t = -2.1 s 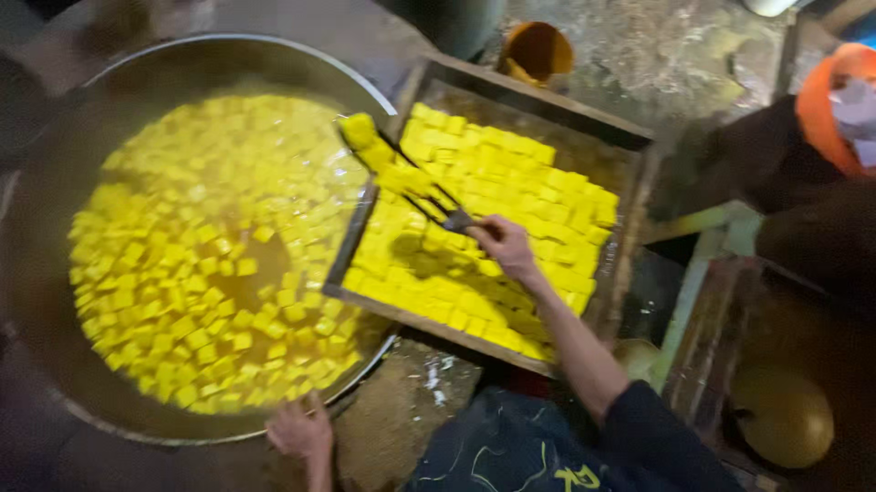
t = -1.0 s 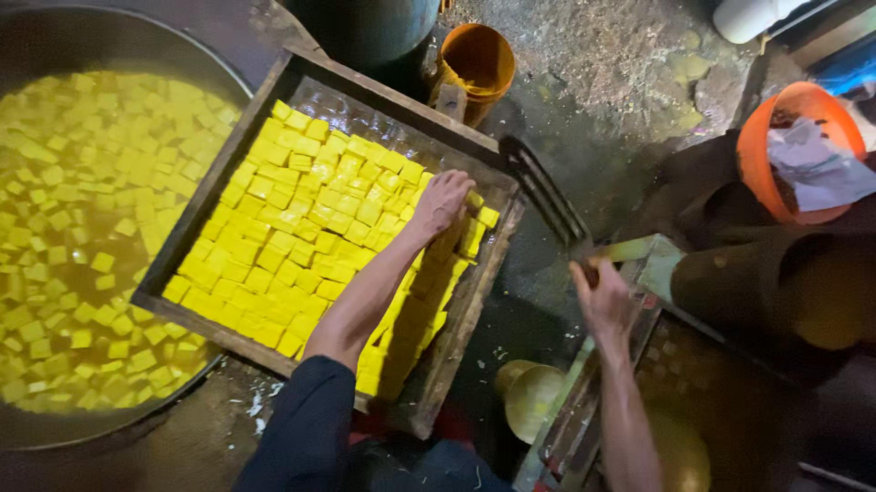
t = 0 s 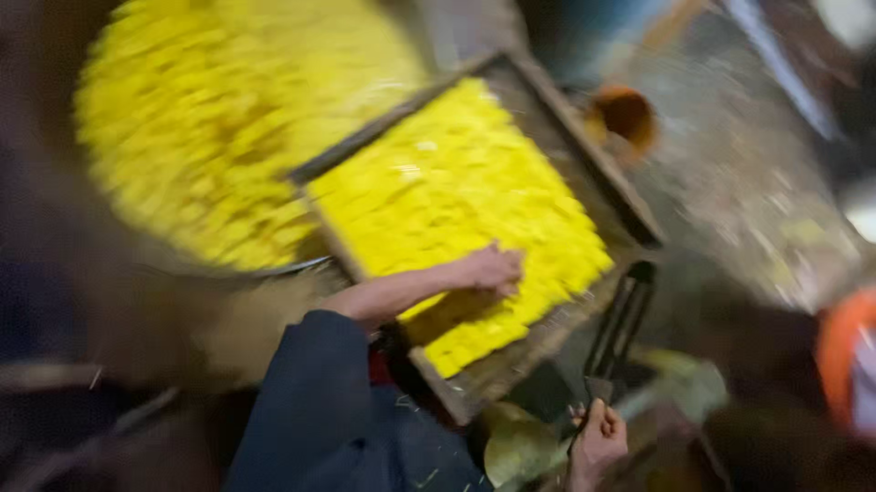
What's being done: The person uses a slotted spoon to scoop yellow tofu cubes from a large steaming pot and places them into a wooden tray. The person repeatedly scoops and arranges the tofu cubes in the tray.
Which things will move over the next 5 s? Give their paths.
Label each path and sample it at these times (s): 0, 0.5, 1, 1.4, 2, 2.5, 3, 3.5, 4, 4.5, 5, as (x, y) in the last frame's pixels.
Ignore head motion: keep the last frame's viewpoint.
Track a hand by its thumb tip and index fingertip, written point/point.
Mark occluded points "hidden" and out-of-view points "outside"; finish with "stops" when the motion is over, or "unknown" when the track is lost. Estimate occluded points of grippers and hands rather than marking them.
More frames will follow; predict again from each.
black slotted spatula: (619, 332) (285, 167) (302, 215) (306, 138) (391, 104) (543, 153) (536, 160) (558, 177) (580, 259) (561, 218) (545, 168)
row of yellow tofu cubes: hidden hidden hidden (311, 117) (399, 69) (533, 120) (508, 126) (513, 126) (516, 143) (518, 142) (511, 113)
left hand: (520, 294)/(523, 279) (227, 240)/(201, 224) (246, 275)/(235, 268) (248, 284)/(238, 279) (231, 284)/(222, 277) (368, 250)/(364, 229) (371, 255)/(365, 231) (464, 140)/(471, 115) (502, 107)/(505, 101) (494, 108)/(501, 100) (296, 181)/(298, 163)
right hand: (599, 401)/(596, 405) (329, 227)/(331, 240) (301, 241)/(302, 258) (293, 155)/(308, 167) (386, 191)/(393, 189) (561, 201)/(575, 203) (548, 200)/(561, 201) (560, 249)/(573, 247) (563, 330)/(579, 332) (560, 288)/(574, 287) (551, 214)/(565, 212)

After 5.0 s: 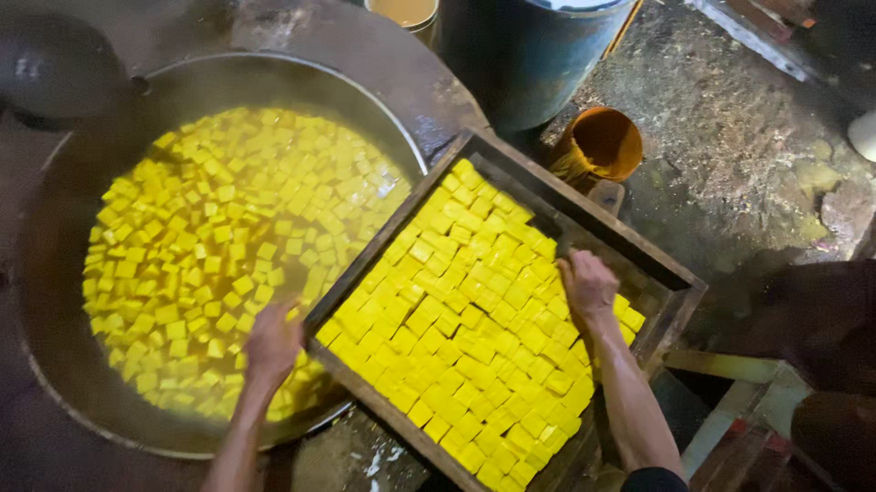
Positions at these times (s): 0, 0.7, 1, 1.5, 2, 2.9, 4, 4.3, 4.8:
black slotted spatula: (535, 219) (299, 322) (326, 323) (267, 293) (275, 283) (224, 217) (585, 252) (602, 265) (433, 233)
row of yellow tofu cubes: hidden hidden hidden (260, 263) (268, 262) (226, 201) (545, 233) stops
left hand: (299, 317)/(296, 299) (264, 413)/(242, 406) (280, 420)/(263, 415) (284, 429)/(273, 425) (285, 434)/(275, 430) (267, 437)/(252, 430) (402, 380)/(383, 354) (405, 378)/(386, 354) (344, 376)/(315, 357)
right hand: (557, 261)/(570, 255) (328, 351)/(342, 365) (334, 338)/(357, 336) (279, 318)/(289, 331) (295, 326)/(304, 337) (267, 285)/(270, 292) (607, 298)/(625, 298) (623, 320)/(642, 324) (465, 326)/(466, 328)

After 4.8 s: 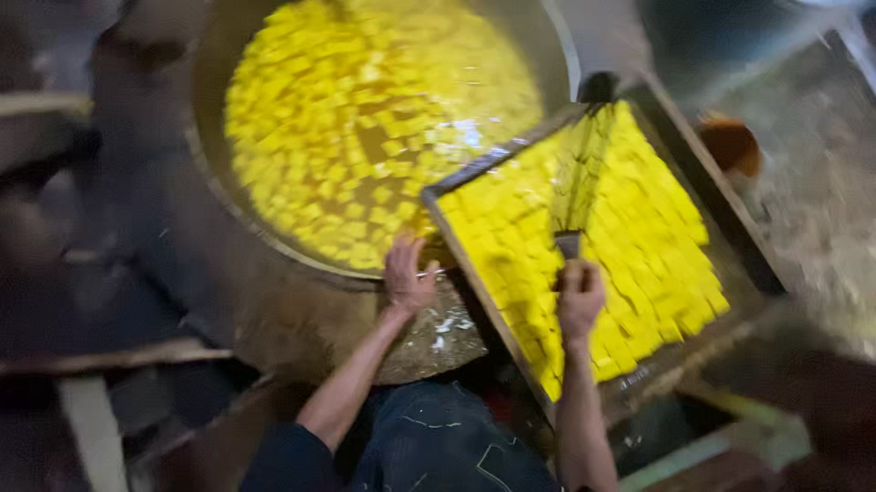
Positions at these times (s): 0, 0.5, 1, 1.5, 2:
black slotted spatula: (582, 167) (408, 224) (362, 163) (473, 156) (717, 327)
row of yellow tofu cubes: hidden hidden (359, 138) (473, 138) (719, 298)
left hand: (438, 261)/(420, 235) (359, 273)/(338, 255) (361, 295)/(348, 283) (342, 291)/(329, 281) (335, 270)/(323, 258)
right hand: (571, 261)/(567, 265) (419, 244)/(438, 249) (366, 190)/(372, 203) (492, 242)/(493, 244) (717, 395)/(736, 400)

